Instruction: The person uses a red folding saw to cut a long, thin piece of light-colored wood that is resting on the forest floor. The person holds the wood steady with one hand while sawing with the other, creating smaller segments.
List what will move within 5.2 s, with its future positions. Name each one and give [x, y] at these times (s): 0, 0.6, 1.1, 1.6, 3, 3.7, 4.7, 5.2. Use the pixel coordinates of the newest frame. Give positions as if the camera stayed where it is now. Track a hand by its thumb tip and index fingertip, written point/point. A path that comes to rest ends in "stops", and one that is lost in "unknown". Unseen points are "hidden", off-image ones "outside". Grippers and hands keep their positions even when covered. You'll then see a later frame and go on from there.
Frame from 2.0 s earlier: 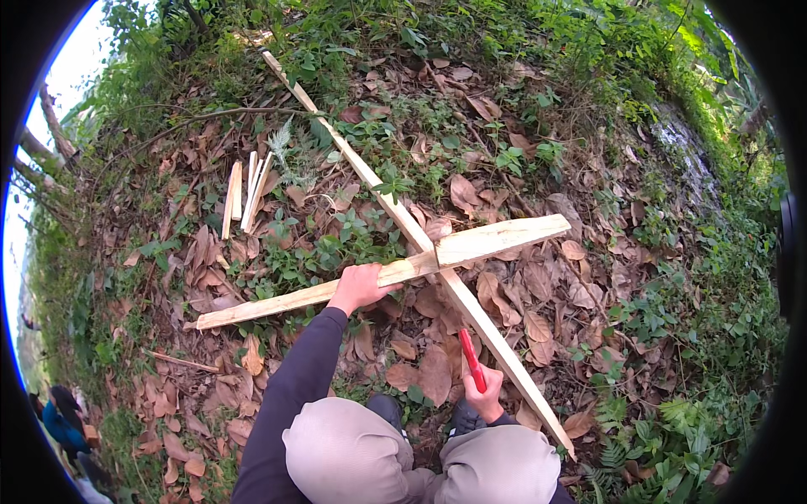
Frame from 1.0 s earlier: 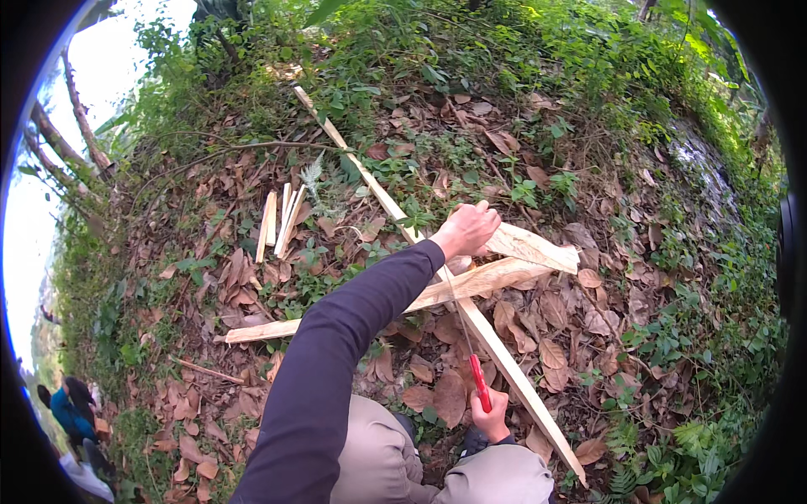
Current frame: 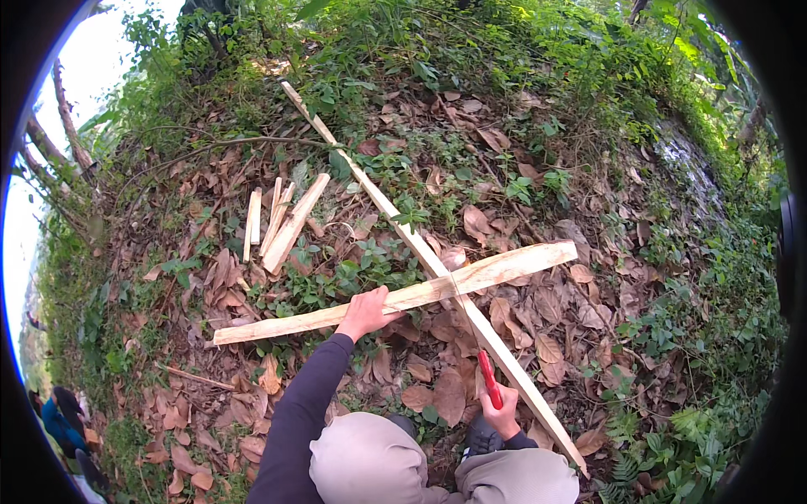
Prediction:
red-handled saw: [480, 348] [494, 349] [487, 338] [491, 343] [489, 318] [503, 350] [488, 292] [497, 289]
long wide wooden plank: [403, 299] [430, 289] [432, 289] [429, 289] [436, 281] [441, 289] [439, 281] [434, 285]
left hand: [403, 313]/[384, 297] [418, 292]/[395, 299] [419, 295]/[396, 303] [418, 295]/[395, 302] [424, 296]/[399, 300] [410, 295]/[387, 301] [415, 298]/[393, 302] [421, 297]/[400, 300]
right hand: [483, 391]/[490, 399] [491, 391]/[496, 401] [480, 386]/[494, 397] [489, 388]/[492, 399] [488, 365]/[497, 376] [512, 392]/[517, 401] [503, 344]/[510, 350] [525, 323]/[525, 327]

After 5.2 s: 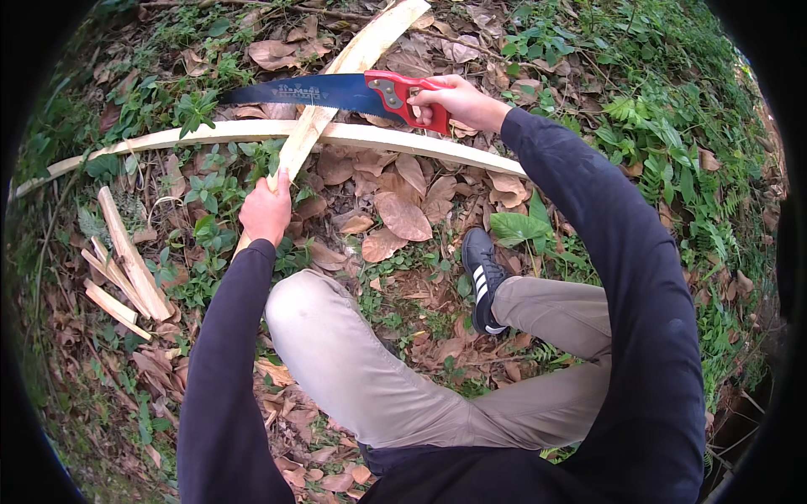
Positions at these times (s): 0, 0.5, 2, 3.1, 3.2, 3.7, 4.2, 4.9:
red-handled saw: [353, 92] [353, 94] [343, 88] [337, 139] [335, 137] [381, 125] [424, 79] [363, 123]
right hand: [413, 101]/[417, 104] [411, 104]/[414, 108] [394, 103]/[397, 107] [384, 174]/[384, 178] [382, 168]/[382, 172] [423, 162]/[421, 161] [490, 146]/[487, 145] [406, 160]/[412, 164]

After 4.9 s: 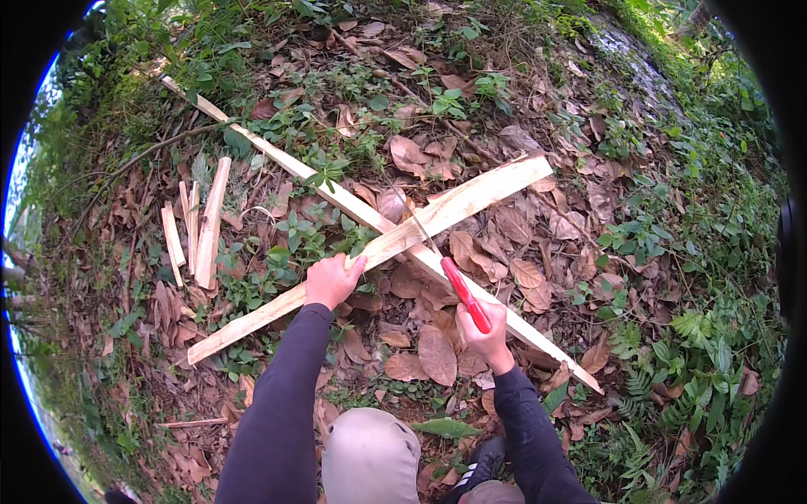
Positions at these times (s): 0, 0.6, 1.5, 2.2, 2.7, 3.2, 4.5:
red-handled saw: [444, 258] [457, 298] [472, 300] [446, 277] [466, 306] [456, 296] [441, 255]
left hand: [366, 260]/[343, 270] [363, 257]/[342, 266] [373, 266]/[342, 268] [369, 267]/[338, 270] [372, 268]/[341, 269] [369, 260]/[331, 253] [370, 263]/[335, 255]
right hand: [462, 308]/[466, 314] [470, 345]/[474, 354] [481, 350]/[489, 357] [456, 328]/[465, 336] [479, 361]/[488, 371] [469, 349]/[478, 357] [467, 323]/[477, 331]

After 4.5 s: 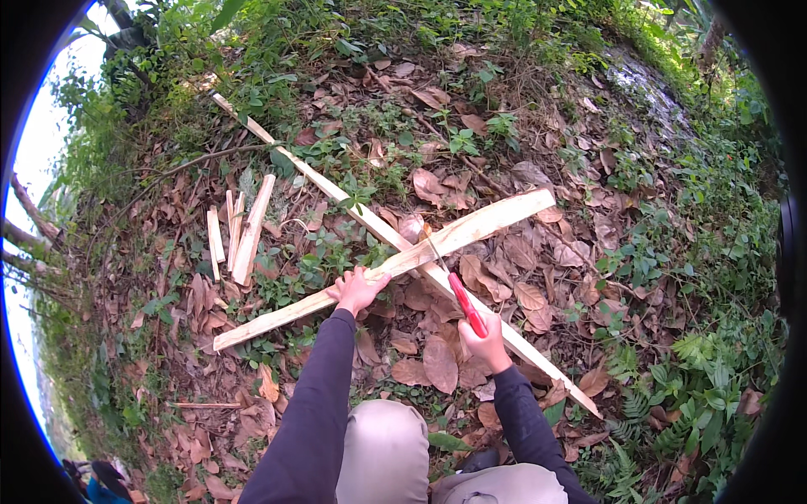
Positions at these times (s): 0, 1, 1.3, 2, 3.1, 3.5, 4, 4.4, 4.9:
red-handled saw: [450, 273] [465, 323] [470, 322] [449, 269] [464, 298] [461, 286] [462, 297] [473, 324] [457, 286]
right hand: [469, 335]/[478, 343] [463, 376]/[483, 374] [473, 358]/[479, 365] [465, 325]/[472, 334] [478, 352]/[481, 355] [480, 346]/[488, 355] [487, 349]/[494, 361] [491, 370]/[498, 384] [481, 345]/[489, 357]

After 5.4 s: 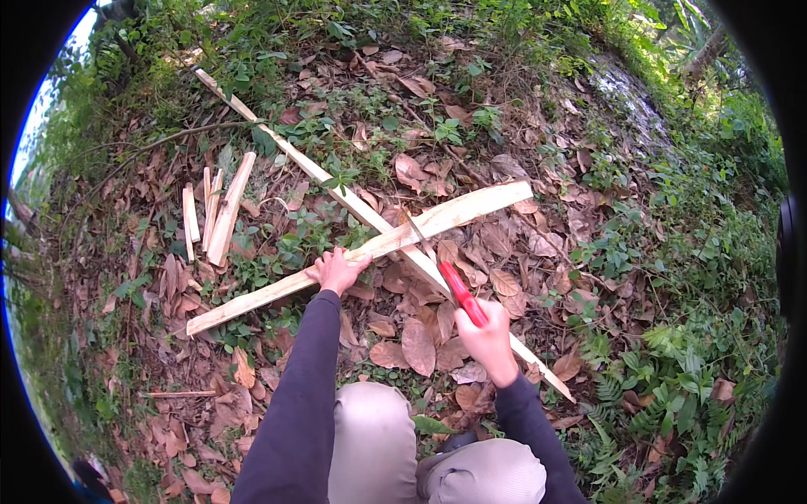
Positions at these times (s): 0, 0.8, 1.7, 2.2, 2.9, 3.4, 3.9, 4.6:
red-handled saw: [440, 262] [455, 296] [455, 291] [443, 278] [448, 269] [440, 269] [466, 320] [467, 322]
right hand: [470, 318]/[478, 332] [476, 346]/[481, 358] [472, 341]/[477, 354] [446, 330]/[460, 345] [466, 329]/[474, 342] [453, 315]/[461, 329] [469, 361]/[471, 367] [470, 358]/[474, 366]

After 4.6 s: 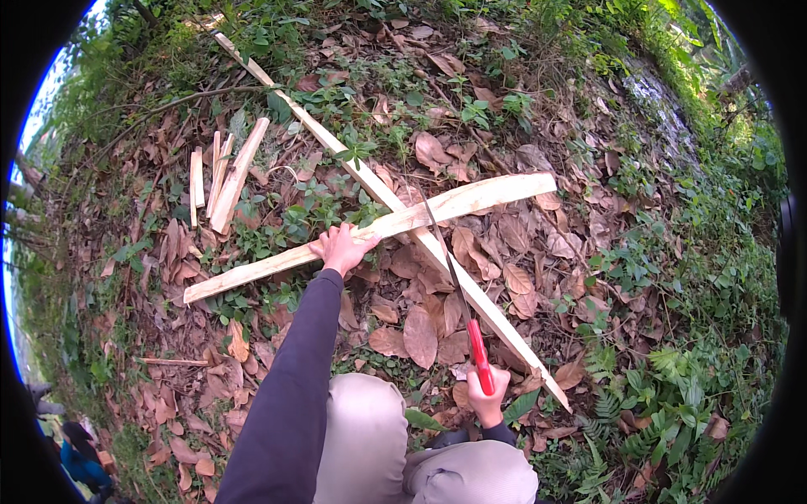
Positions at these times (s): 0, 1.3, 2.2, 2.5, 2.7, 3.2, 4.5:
red-handled saw: [469, 315] [464, 315] [456, 291] [464, 317] [447, 274] [467, 302] [443, 253]
left hand: [378, 237]/[348, 225] [376, 239]/[345, 228] [377, 239]/[347, 228] [387, 244]/[348, 221] [371, 246]/[357, 222] [366, 242]/[362, 230] [362, 243]/[355, 237]
right hand: [469, 353]/[472, 362] [463, 355]/[467, 361] [462, 351]/[470, 361] [465, 361]/[470, 370] [455, 329]/[465, 339] [468, 350]/[475, 360] [459, 315]/[468, 328]

